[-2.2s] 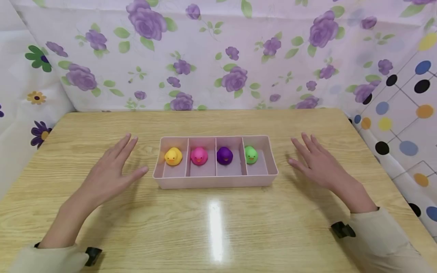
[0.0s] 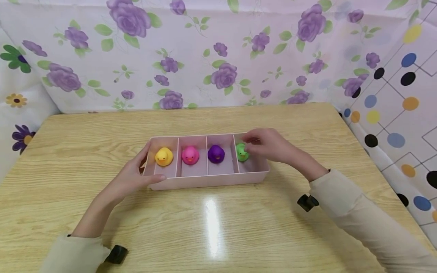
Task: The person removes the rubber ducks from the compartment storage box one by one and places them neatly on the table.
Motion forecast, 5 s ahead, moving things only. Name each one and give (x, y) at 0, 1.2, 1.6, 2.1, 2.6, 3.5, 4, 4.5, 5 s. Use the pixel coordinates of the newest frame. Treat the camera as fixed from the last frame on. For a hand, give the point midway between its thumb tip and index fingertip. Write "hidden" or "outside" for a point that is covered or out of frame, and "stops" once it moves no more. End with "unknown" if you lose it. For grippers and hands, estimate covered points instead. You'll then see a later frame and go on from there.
green rubber duck: (242, 153) (242, 154) (242, 153) (242, 151) (242, 147) (247, 135) (257, 129) (264, 128) (266, 134)
right hand: (240, 145) (236, 155) (236, 155) (235, 149) (238, 143) (244, 130) (254, 124) (262, 123) (264, 130)

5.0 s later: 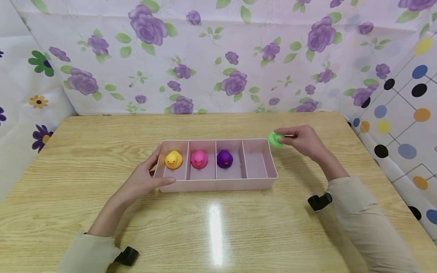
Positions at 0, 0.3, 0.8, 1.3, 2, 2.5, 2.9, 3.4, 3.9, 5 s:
right hand: (273, 136) (273, 139) (274, 140) (274, 140) (276, 132) (273, 132) (262, 133) (246, 140) (233, 145) (218, 157)

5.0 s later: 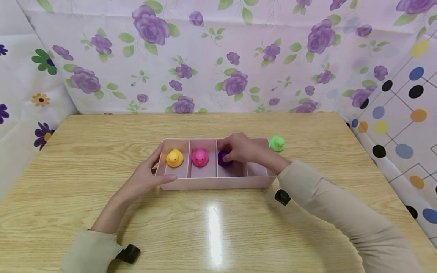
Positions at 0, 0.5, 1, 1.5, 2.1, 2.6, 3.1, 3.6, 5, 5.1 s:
purple rubber duck: (224, 159) (224, 159) (224, 158) (224, 158) (226, 160) (228, 155) (234, 143) (247, 138) (282, 132) (285, 132)
right hand: (219, 156) (220, 159) (219, 159) (219, 158) (219, 159) (220, 153) (229, 141) (242, 136) (277, 128) (279, 129)

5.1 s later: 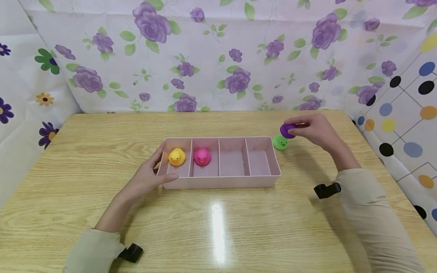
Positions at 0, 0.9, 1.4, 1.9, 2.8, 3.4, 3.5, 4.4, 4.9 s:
purple rubber duck: (288, 130) (298, 137) (298, 143) stops
right hand: (283, 127) (293, 134) (294, 139) (292, 140) (291, 127) (273, 128) (269, 129) (233, 139) (220, 139)

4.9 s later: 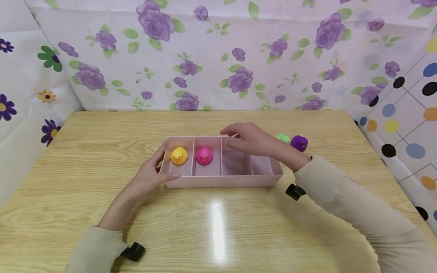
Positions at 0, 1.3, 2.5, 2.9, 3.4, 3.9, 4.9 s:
pink rubber duck: (204, 155) (203, 155) (205, 157) (205, 157) (217, 145) (232, 139) (259, 136)
right hand: (222, 138) (199, 154) (199, 159) (201, 158) (213, 144) (226, 137) (254, 134)

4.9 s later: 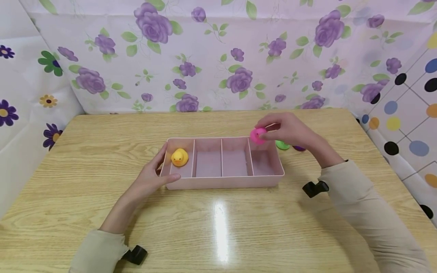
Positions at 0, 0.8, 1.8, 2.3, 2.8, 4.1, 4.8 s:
pink rubber duck: (259, 136) (277, 134) (305, 129) (315, 131) (319, 140) (317, 143) hidden
right hand: (254, 134) (272, 131) (300, 125) (310, 127) (314, 135) (311, 124) (272, 127)

